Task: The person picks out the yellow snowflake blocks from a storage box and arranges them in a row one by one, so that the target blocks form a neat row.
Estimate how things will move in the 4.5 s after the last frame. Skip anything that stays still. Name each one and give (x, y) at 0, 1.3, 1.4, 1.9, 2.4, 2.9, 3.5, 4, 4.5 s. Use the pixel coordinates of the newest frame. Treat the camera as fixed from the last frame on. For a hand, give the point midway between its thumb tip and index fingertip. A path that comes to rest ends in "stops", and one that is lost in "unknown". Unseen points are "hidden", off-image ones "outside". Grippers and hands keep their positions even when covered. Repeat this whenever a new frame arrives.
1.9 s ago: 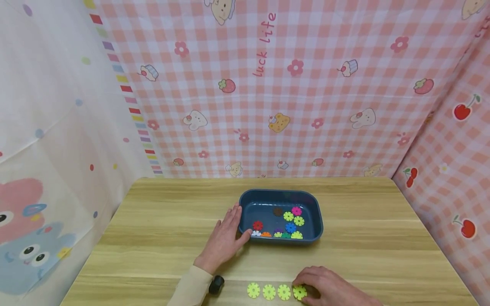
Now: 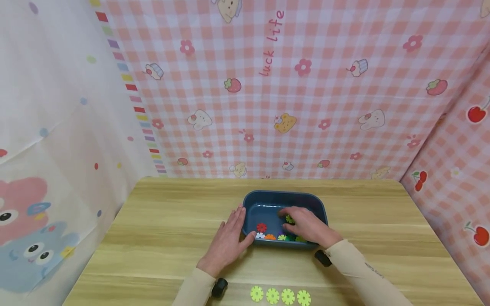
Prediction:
yellow snowflake block: (290, 218) (282, 222) (282, 222) (282, 223) (283, 223) (285, 216) (292, 215) (297, 224) (306, 237)
right hand: (278, 217) (278, 220) (278, 220) (279, 221) (280, 222) (282, 215) (288, 215) (294, 224) (302, 235)

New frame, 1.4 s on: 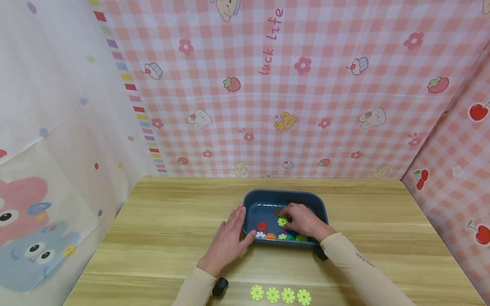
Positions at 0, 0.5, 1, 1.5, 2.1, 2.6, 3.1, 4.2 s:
yellow snowflake block: (283, 221) (282, 222) (283, 222) (285, 216) (292, 214) (297, 224) (306, 236) (315, 274)
right hand: (278, 219) (279, 220) (280, 221) (282, 214) (288, 214) (294, 224) (302, 234) (308, 270)

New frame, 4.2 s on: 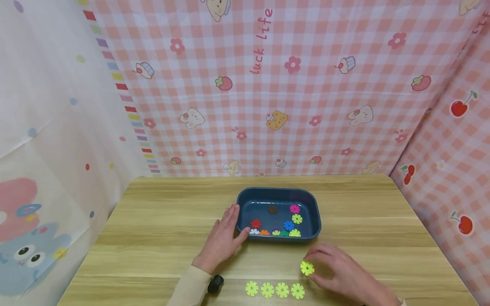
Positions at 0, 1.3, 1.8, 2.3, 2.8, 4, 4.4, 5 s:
yellow snowflake block: (307, 268) (315, 289) stops
right hand: (301, 264) (307, 284) (305, 274) (294, 229) (276, 221) (269, 221) (268, 226) (269, 227)

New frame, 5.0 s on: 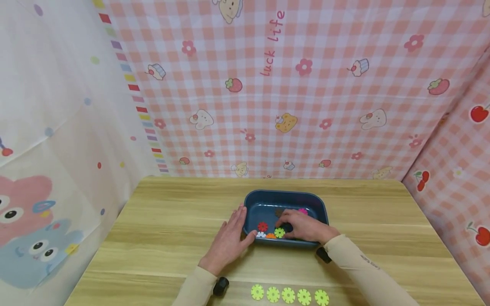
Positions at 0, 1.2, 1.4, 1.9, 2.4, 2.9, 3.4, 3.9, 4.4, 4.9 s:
yellow snowflake block: (279, 232) (284, 221) (286, 220) (293, 225) (300, 232) (312, 241) (319, 256) (327, 272) (335, 286) (340, 294)
right hand: (276, 230) (281, 219) (285, 219) (289, 223) (298, 229) (307, 237) (315, 252) (322, 268) (330, 281) (334, 288)

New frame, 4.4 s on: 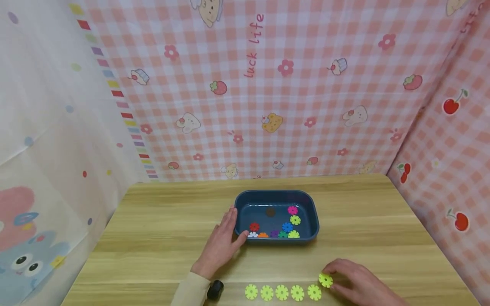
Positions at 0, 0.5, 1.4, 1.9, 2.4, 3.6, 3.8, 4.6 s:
yellow snowflake block: (325, 280) (330, 287) stops
yellow snowflake block: (295, 220) (295, 220) (295, 220) (295, 220) (295, 220) (280, 220) stops
right hand: (320, 276) (324, 282) (322, 276) (302, 236) (281, 220) (275, 212) (276, 213) (276, 218)

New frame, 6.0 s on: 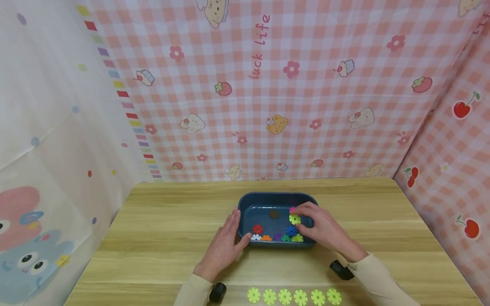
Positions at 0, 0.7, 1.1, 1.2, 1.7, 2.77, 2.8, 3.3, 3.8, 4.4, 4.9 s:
yellow snowflake block: (295, 218) (310, 229) (318, 234) (321, 236) (331, 247) (345, 276) (346, 277) (350, 285) (351, 292) (350, 296) (351, 296)
right hand: (289, 217) (304, 227) (312, 231) (314, 233) (325, 244) (336, 272) (337, 273) (340, 281) (341, 286) (341, 288) (330, 259)

